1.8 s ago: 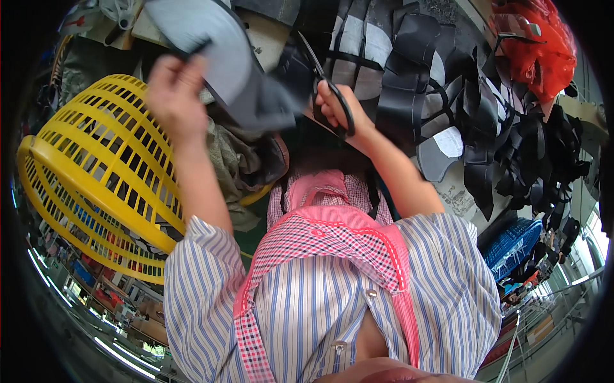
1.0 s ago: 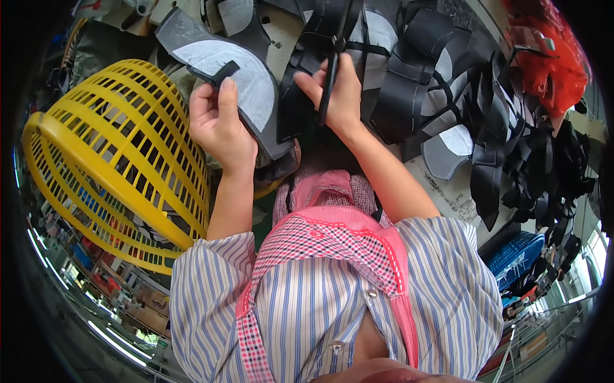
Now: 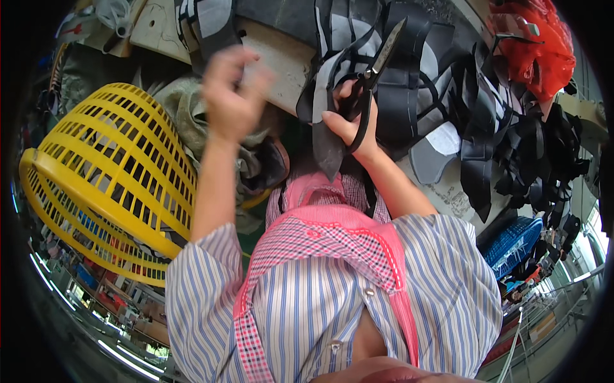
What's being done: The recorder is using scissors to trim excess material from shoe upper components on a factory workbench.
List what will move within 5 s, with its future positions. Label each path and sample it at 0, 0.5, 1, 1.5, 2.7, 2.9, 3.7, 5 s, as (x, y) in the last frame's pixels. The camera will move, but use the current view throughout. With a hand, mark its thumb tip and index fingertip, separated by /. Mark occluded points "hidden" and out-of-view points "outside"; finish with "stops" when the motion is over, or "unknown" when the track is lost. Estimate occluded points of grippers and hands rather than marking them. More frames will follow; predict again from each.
black-handled scissors: (370, 80) (367, 76) (305, 120) (306, 121) (340, 119) (337, 118) (334, 122) (356, 120)
taped chain of shoe uppers: (379, 72) (371, 70) (361, 75) (371, 71) (390, 75) (395, 78) (416, 91) (416, 91)
grey shoe upper piece: hidden (272, 39) (254, 52) (218, 41) hidden hidden hidden hidden
grey shoe upper piece: hidden (301, 52) (286, 59) (286, 59) (286, 59) (286, 59) hidden hidden
grey shoe upper piece: hidden (328, 52) (316, 60) (316, 60) (316, 55) (316, 60) (221, 27) hidden
grey shoe upper piece: hidden (354, 53) (347, 61) (347, 61) (347, 61) (347, 61) (347, 61) (245, 11)
left hand: (262, 63)/(245, 46) (280, 68)/(270, 42) (276, 74)/(266, 79) (216, 20)/(182, 8) (320, 77)/(317, 46) (323, 84)/(315, 51) (231, 10)/outside (264, 12)/outside
right hand: (325, 116)/(342, 98) (342, 98)/(350, 95) (310, 131)/(297, 145) (305, 134)/(307, 148) (339, 129)/(330, 141) (328, 127)/(327, 137) (333, 121)/(327, 130) (354, 136)/(350, 139)

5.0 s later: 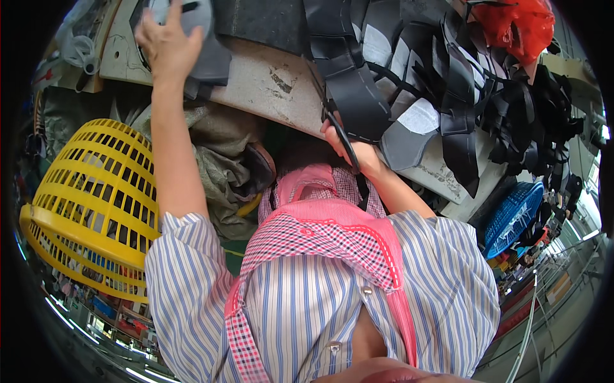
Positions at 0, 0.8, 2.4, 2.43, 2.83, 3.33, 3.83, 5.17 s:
black-handled scissors: (331, 115) (324, 132) (335, 106) (336, 107) (329, 95) (352, 107) (360, 129) hidden
taped chain of shoe uppers: (384, 77) (392, 87) (380, 64) (382, 65) (389, 60) (389, 60) (415, 70) (398, 56)
grey shoe upper piece: hidden (317, 40) (208, 27) (208, 27) (208, 27) hidden hidden hidden
grey shoe upper piece: hidden (337, 74) (316, 46) (317, 46) (272, 41) (205, 26) hidden hidden
grey shoe upper piece: hidden (364, 48) (364, 48) (364, 48) (364, 48) (341, 42) outside hidden
left hand: (217, 26)/outside (314, 61)/(302, 69) (314, 53)/(300, 15) (319, 58)/(309, 21) (283, 40)/(276, 8) (341, 52)/(336, 22) (265, 20)/outside (298, 52)/(304, 29)
right hand: (330, 133)/(329, 134) (340, 141)/(311, 154) (348, 116)/(320, 135) (349, 110)/(321, 131) (315, 106)/(324, 117) (348, 109)/(334, 119) (359, 156)/(348, 145) (565, 138)/(566, 132)

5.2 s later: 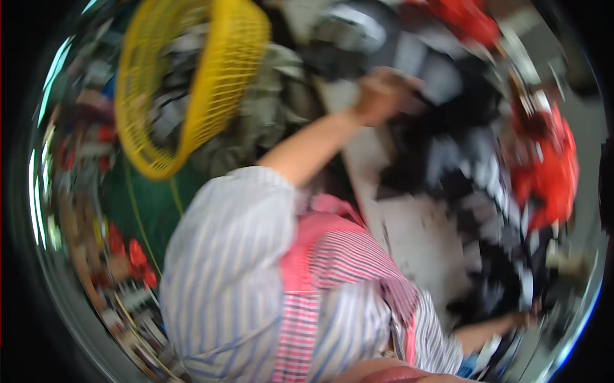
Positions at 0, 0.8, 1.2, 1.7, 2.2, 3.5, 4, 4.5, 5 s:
black-handled scissors: hidden (361, 173) (373, 142) (387, 184) (383, 178) (463, 178) (453, 171) (452, 193) (439, 153)
taped chain of shoe uppers: (446, 144) (434, 167) (431, 148) (442, 168) (446, 163) (444, 171) (429, 174) (434, 180) (438, 172)
grey shoe upper piece: hidden (380, 109) (383, 103) (360, 62) (360, 62) hidden hidden hidden hidden
grey shoe upper piece: hidden (404, 117) (404, 117) (405, 116) (408, 103) (418, 55) stops
left hand: (405, 96)/(418, 86) (384, 117)/(388, 101) (385, 105)/(390, 90) (400, 141)/(404, 110) (400, 136)/(409, 103) (429, 134)/(449, 140) (417, 131)/(428, 126) (435, 167)/(437, 152) (439, 122)/(440, 119)
right hand: (535, 296)/(537, 293) (355, 167)/(348, 173) (371, 138)/(358, 156) (378, 183)/(373, 196) (373, 169)/(379, 181) (446, 174)/(460, 183) (426, 182)/(432, 177) (432, 170)/(434, 178) (412, 148)/(438, 166)

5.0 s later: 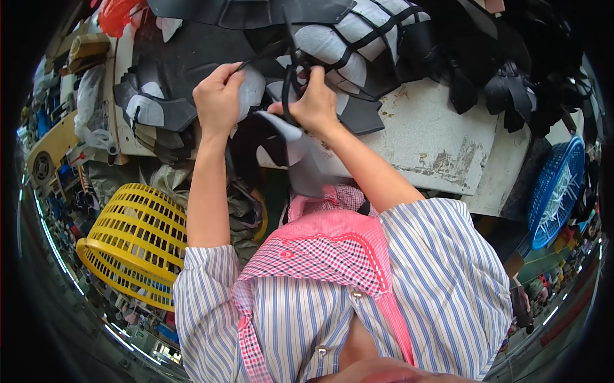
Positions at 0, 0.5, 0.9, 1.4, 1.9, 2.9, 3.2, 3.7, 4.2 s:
black-handled scissors: (292, 69) (311, 29) (308, 68) (280, 108) (300, 80) (340, 32) (303, 119) (280, 124) (295, 199)
taped chain of shoe uppers: (317, 77) (290, 84) (283, 101) (299, 105) (296, 113) (291, 109) (322, 95) (304, 89) (293, 113)
grey shoe upper piece: hidden hidden (206, 132) (197, 147) (213, 111) (135, 158) (255, 183) (225, 155) (227, 174)
left hand: (242, 71)/(241, 63) (173, 69)/(174, 70) (213, 144)/(224, 137) (237, 145)/(231, 140) (228, 98)/(219, 50) (165, 151)/(168, 168) (250, 167)/(242, 174) (244, 161)/(239, 167) (236, 172)/(236, 167)
right hand: (271, 110)/(310, 75) (291, 63)/(319, 43) (278, 89)/(300, 59) (270, 147)/(293, 112) (272, 165)/(284, 130) (343, 59)/(357, 38) (308, 149)/(323, 115) (285, 148)/(297, 127) (294, 209)/(303, 212)

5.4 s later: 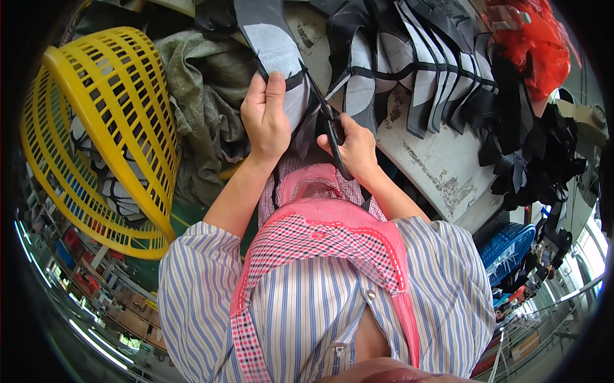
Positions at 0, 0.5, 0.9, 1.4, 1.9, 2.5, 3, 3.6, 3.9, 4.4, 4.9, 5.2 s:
black-handled scissors: (327, 115) (370, 151) (342, 115) (343, 129) (351, 99) (378, 20) (382, 17) (353, 79) (345, 72) (347, 68) (348, 99) (358, 87)
taped chain of shoe uppers: (403, 69) (403, 69) (421, 69) (416, 66) (474, 54) (434, 49) (433, 45) (430, 48) (435, 51) (439, 56) stops
grey shoe upper piece: (275, 59) outside outside outside outside outside outside outside outside outside hidden hidden
grey shoe upper piece: (336, 77) (336, 77) (316, 86) (315, 90) (260, 20) (258, 25) outside outside outside outside hidden hidden
grey shoe upper piece: hidden hidden (356, 57) (356, 57) (381, 27) (342, 6) (346, 2) (337, 11) (338, 15) (315, 21) outside outside
left hand: (276, 72)/(287, 76) (320, 14)/(300, 3) (319, 65)/(319, 37) (313, 71)/(315, 53) outside (233, 18)/(247, 17) outside (337, 21)/(336, 16) (345, 26)/(341, 23) (320, 36)/(312, 36) outside (353, 22)/(348, 17)
right hand: (315, 143)/(342, 136) (376, 148)/(351, 157) (359, 126)/(326, 140) (345, 142)/(331, 145) (340, 87)/(341, 106) (364, 17)/(388, 17) (350, 26)/(366, 27) (360, 87)/(332, 99) (328, 76)/(341, 87) (332, 71)/(345, 75) (344, 118)/(330, 114) (377, 103)/(335, 107)

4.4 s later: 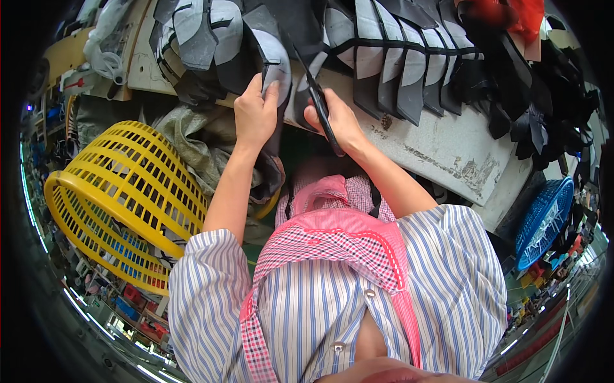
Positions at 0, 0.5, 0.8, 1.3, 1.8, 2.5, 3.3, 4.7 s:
black-handled scissors: (318, 101) (325, 133) (331, 118) (343, 114) (341, 114) (358, 117) (356, 123) (334, 122)
taped chain of shoe uppers: (393, 50) (393, 50) (393, 50) (393, 50) (403, 51) (398, 53) (394, 52) (373, 49)
grey shoe upper piece: (273, 65) (205, 42) (208, 29) stops
grey shoe upper piece: (312, 72) (312, 72) (312, 72) (312, 72) (321, 76) (317, 92) (316, 87) (287, 87)
left hand: (279, 84)/(273, 85) (193, 19)/(187, 11) (301, 57)/(297, 52) (257, 44)/(256, 54) (316, 66)/(294, 47) (318, 67)/(302, 44) (315, 71)/(298, 46) (287, 67)/(277, 43)
right hand: (302, 112)/(321, 105) (325, 155)/(316, 150) (350, 130)/(320, 141) (354, 130)/(335, 142) (332, 129)/(341, 128) (358, 132)/(359, 137) (355, 142)/(353, 145) (339, 141)/(343, 150)

